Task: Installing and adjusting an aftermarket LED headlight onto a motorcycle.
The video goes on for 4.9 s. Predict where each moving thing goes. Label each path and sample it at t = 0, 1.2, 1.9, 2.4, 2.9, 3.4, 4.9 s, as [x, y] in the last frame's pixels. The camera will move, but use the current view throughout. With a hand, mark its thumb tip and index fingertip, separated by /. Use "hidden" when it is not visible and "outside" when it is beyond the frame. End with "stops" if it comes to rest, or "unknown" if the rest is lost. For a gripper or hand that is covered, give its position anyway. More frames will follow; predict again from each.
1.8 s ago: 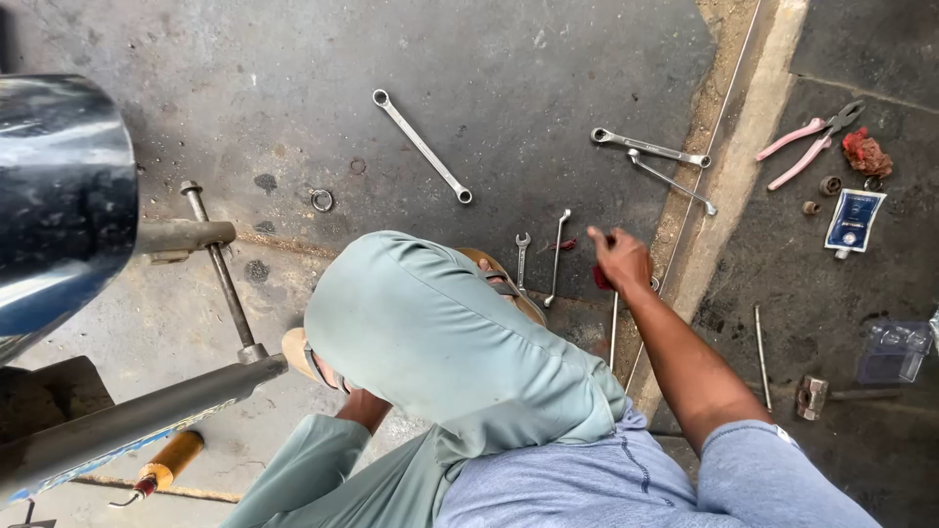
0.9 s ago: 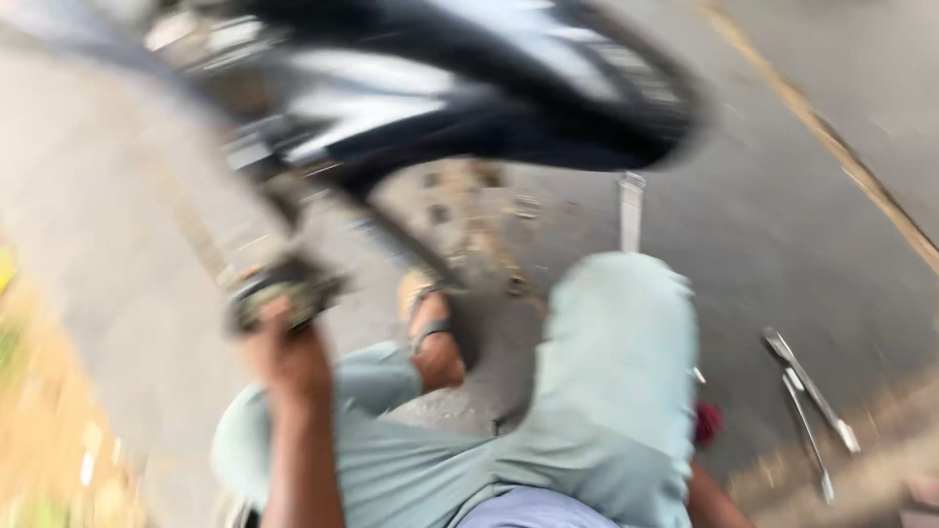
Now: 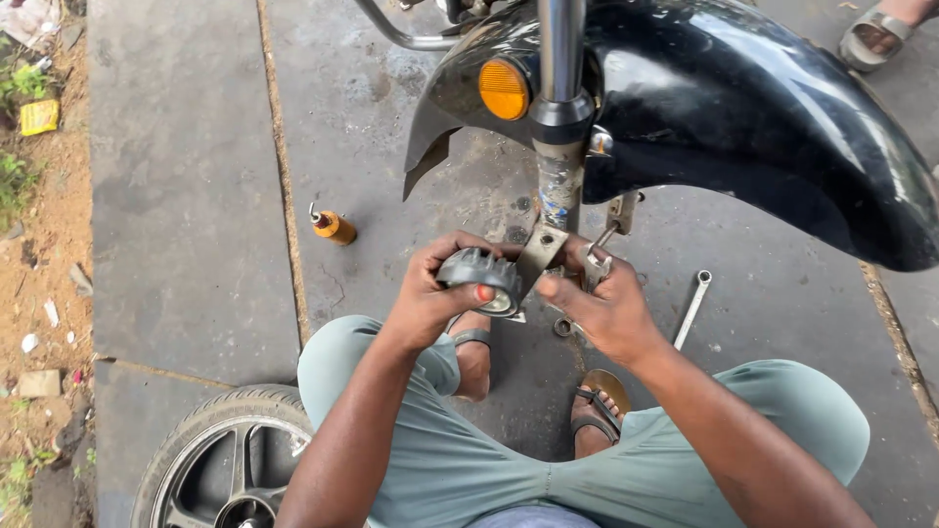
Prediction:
round black LED lamp with metal bracket: [481, 279] [468, 259] [493, 275] [469, 262] [522, 292] [482, 265] [506, 271]
small open-end wrench: [594, 268] [567, 313] [554, 312] [547, 377] [563, 327] [528, 392] [564, 332]
left hand: [491, 288]/[492, 247] [454, 247]/[495, 231] [487, 258]/[516, 269] [456, 253]/[495, 243] [504, 266]/[537, 321] [455, 251]/[500, 254] [495, 258]/[522, 283]
right hand: [547, 274]/[539, 245] [565, 312]/[549, 287] [542, 317]/[527, 302] [538, 343]/[529, 349] [559, 328]/[540, 315] [532, 349]/[516, 363] [542, 335]/[536, 331]

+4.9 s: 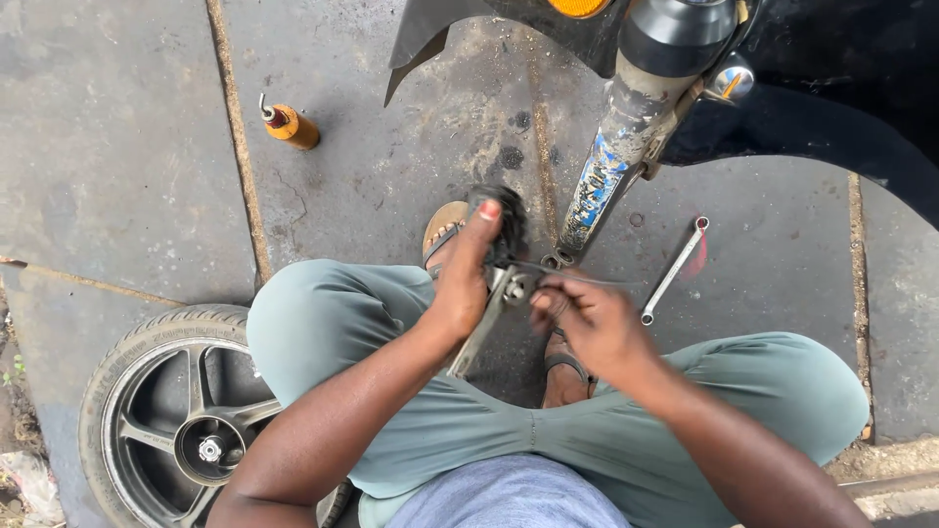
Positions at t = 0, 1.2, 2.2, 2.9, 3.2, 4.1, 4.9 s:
round black LED lamp with metal bracket: [499, 227] [506, 233] [513, 248] [431, 207] [472, 230] [387, 202] [438, 182]
small open-end wrench: [555, 298] [538, 283] [543, 290] [546, 297] [541, 288] [534, 286] [573, 242]
left hand: [488, 211]/[516, 241] [491, 206]/[525, 259] [501, 214]/[528, 270] [386, 188]/[460, 182] [449, 206]/[500, 222] [399, 191]/[420, 193] [387, 179]/[410, 144]
right hand: [535, 307]/[527, 301] [531, 291]/[532, 285] [558, 299]/[539, 274] [542, 303]/[540, 286] [542, 293]/[536, 279] [514, 302]/[509, 284] [542, 264]/[531, 249]

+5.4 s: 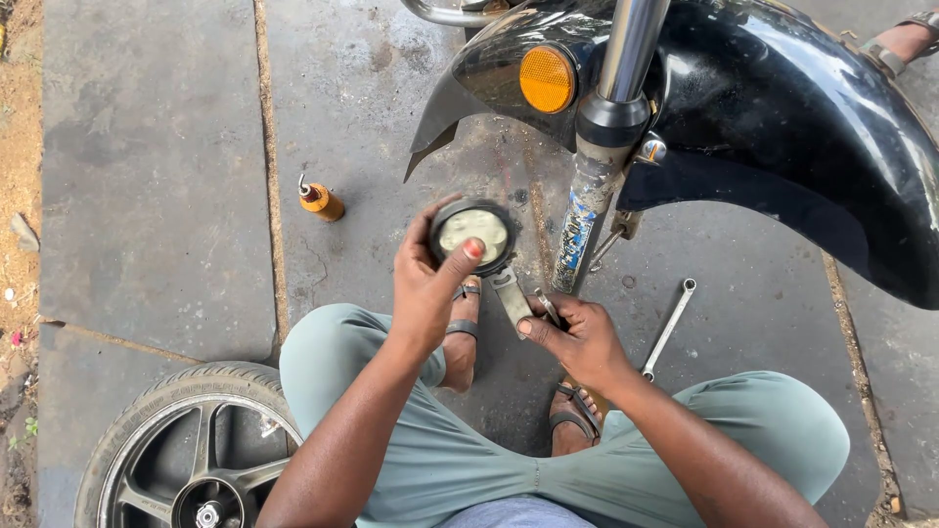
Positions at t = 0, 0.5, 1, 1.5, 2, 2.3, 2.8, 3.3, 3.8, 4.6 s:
round black LED lamp with metal bracket: [472, 238] [449, 256] [478, 277] [503, 304] [466, 272] [480, 286] [712, 296] [561, 243] [538, 159] [463, 74]
small open-end wrench: [552, 311] [546, 349] [518, 359] [532, 347] [547, 322] [567, 331] [787, 311] [749, 276] [731, 203] [785, 152]
left hand: [460, 238]/[455, 200] [446, 264]/[449, 218] [455, 259]/[487, 241] [492, 261]/[517, 276] [443, 234]/[472, 248] [473, 289]/[479, 244] [626, 395]/[535, 218] [546, 223]/[545, 174] [638, 191]/[575, 94] [571, 120]/[557, 82]
right hand: [524, 327]/[527, 319] [542, 325]/[521, 327] [517, 349]/[507, 352] [532, 350]/[528, 334] [513, 345]/[524, 284] [517, 375]/[539, 296] [857, 297]/[773, 225] [722, 252]/[715, 186] [724, 117]/[703, 116] [747, 133]/[731, 80]

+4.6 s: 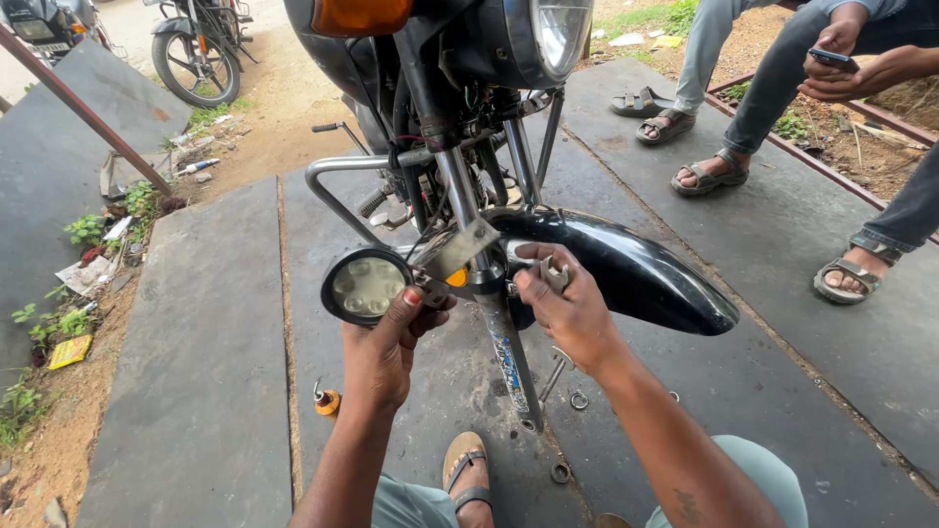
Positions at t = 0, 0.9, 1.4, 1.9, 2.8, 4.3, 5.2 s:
round black LED lamp with metal bracket: [370, 287] [400, 270] [407, 124] [403, 125] [412, 163] [389, 181] [407, 185]
small open-end wrench: [552, 282] [512, 218] [513, 136] [502, 138] hidden hidden hidden
left hand: [418, 294]/[420, 279] [425, 292]/[414, 263] [413, 177]/[387, 150] [419, 165]/[400, 147] [434, 192]/[417, 173] [407, 210]/[389, 192] [417, 216]/[399, 202]
right hand: [519, 278]/[517, 256] [477, 232]/[478, 217] [481, 144]/[490, 153] [469, 133]/[475, 130] [471, 462]/[483, 451] [480, 151]/[482, 139] [486, 132]/[488, 133]

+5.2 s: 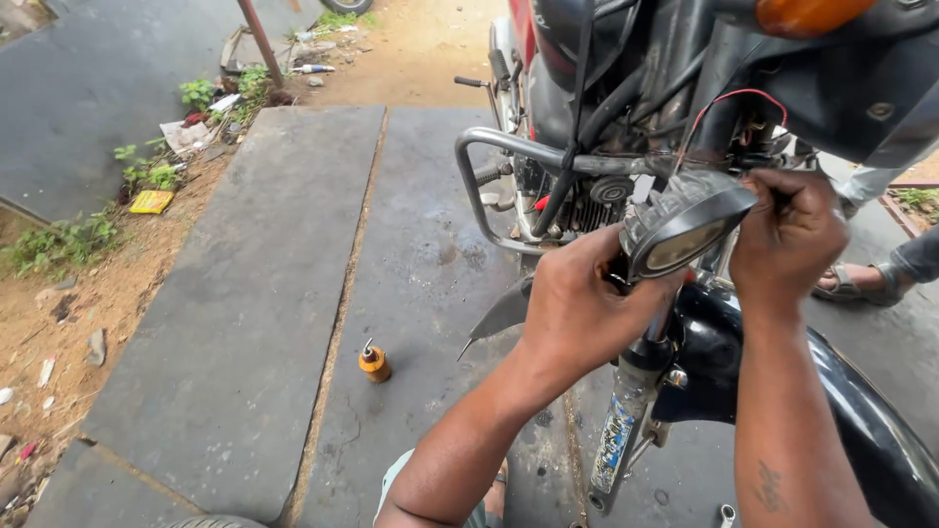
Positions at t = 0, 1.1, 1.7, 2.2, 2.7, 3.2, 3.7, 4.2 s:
round black LED lamp with metal bracket: [687, 224] [669, 202] [647, 213] [617, 208] [605, 205] [587, 206] stops
small metal mounting bolt: [748, 182] [763, 180] [746, 176] [743, 181] [760, 176] [759, 169] [733, 177] [712, 164]
left hand: [683, 268]/[660, 238] [664, 260]/[641, 230] [655, 261]/[636, 230] [638, 253]/[620, 229] [631, 255]/[612, 227] [625, 254]/[606, 222] [625, 242]/[606, 221] [629, 247]/[611, 225]
right hand: [755, 176]/[757, 178] [770, 187]/[771, 178] [750, 177]/[761, 177] [751, 181]/[755, 188] [764, 180]/[766, 174] [761, 178]/[764, 166] [740, 178]/[748, 172] [717, 177]/[718, 181]

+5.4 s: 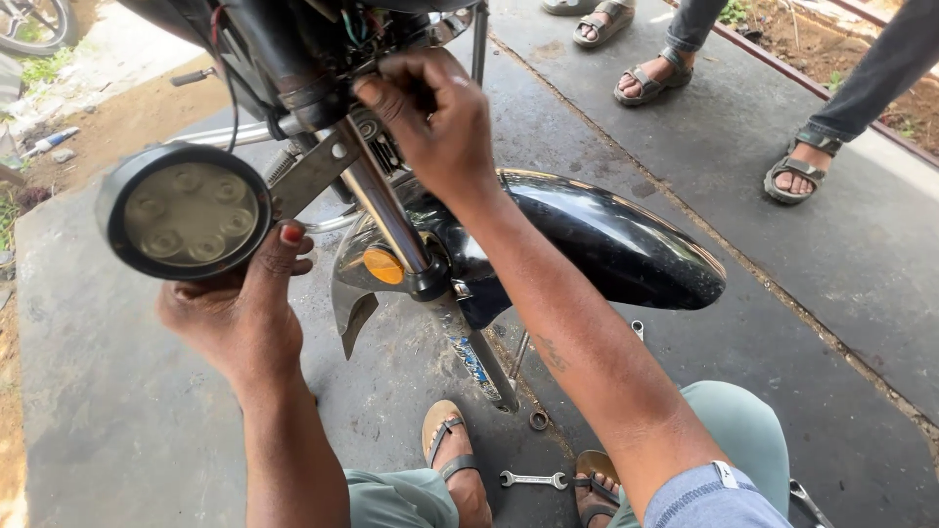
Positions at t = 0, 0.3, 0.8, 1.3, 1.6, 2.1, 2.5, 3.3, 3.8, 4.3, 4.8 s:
round black LED lamp with metal bracket: [186, 211] [190, 209] [218, 205] [240, 193] [270, 115] [288, 87] [278, 83] [296, 80] [341, 57] [339, 61] [321, 88]
small metal mounting bolt: [362, 76] [376, 85] [376, 82] [459, 48] [387, 72] [390, 73] [382, 70] hidden hidden hidden hidden
left hand: [284, 222]/[253, 208] [280, 224]/[256, 215] [298, 233]/[271, 216] [314, 221]/[292, 200] [335, 154]/[298, 134] [343, 130]/[314, 123] [337, 128]/[303, 115] [328, 142]/[280, 110] [359, 139]/[294, 87] [361, 146]/[288, 93] [352, 148]/[287, 107]
right hand: [372, 95]/[382, 75] [387, 89]/[382, 67] [383, 91]/[387, 58] [442, 55]/[454, 24] [406, 74]/[410, 57] [390, 89]/[396, 57] [400, 71]/[385, 40] [410, 89]/[401, 65] [432, 71]/[446, 91] [429, 76]/[431, 69] [406, 91]/[414, 84]

